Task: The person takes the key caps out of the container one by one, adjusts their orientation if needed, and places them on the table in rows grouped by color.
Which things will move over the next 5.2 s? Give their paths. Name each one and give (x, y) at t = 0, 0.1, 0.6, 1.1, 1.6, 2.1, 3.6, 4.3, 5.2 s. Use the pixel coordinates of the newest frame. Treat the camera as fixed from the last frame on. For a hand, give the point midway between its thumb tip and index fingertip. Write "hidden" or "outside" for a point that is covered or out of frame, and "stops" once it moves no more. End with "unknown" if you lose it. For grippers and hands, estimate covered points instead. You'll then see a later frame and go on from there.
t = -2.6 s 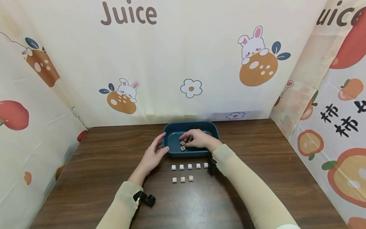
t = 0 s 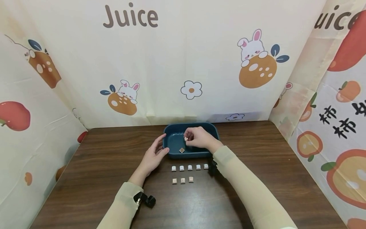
beige key cap: (186, 139) (186, 138) (187, 135) (192, 140) (196, 150) (199, 165) (199, 180) stops
right hand: (185, 141) (185, 140) (186, 136) (192, 141) (195, 152) (199, 168) (199, 183) (199, 182) (197, 158)

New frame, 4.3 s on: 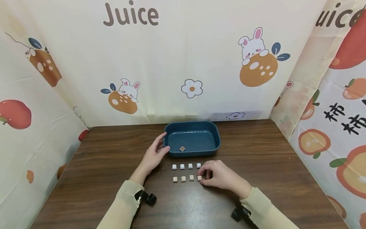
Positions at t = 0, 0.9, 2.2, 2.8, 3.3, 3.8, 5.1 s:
beige key cap: (182, 149) (182, 149) (182, 148) (183, 148) (183, 147) (183, 143) (191, 138)
right hand: (200, 180) (197, 157) (181, 147) (183, 149) (182, 148) (182, 145) (191, 141)

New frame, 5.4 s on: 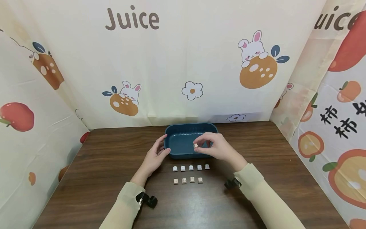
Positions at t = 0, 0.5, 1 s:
beige key cap: (196, 146) (203, 158) (210, 168)
right hand: (195, 148) (203, 162) (210, 171)

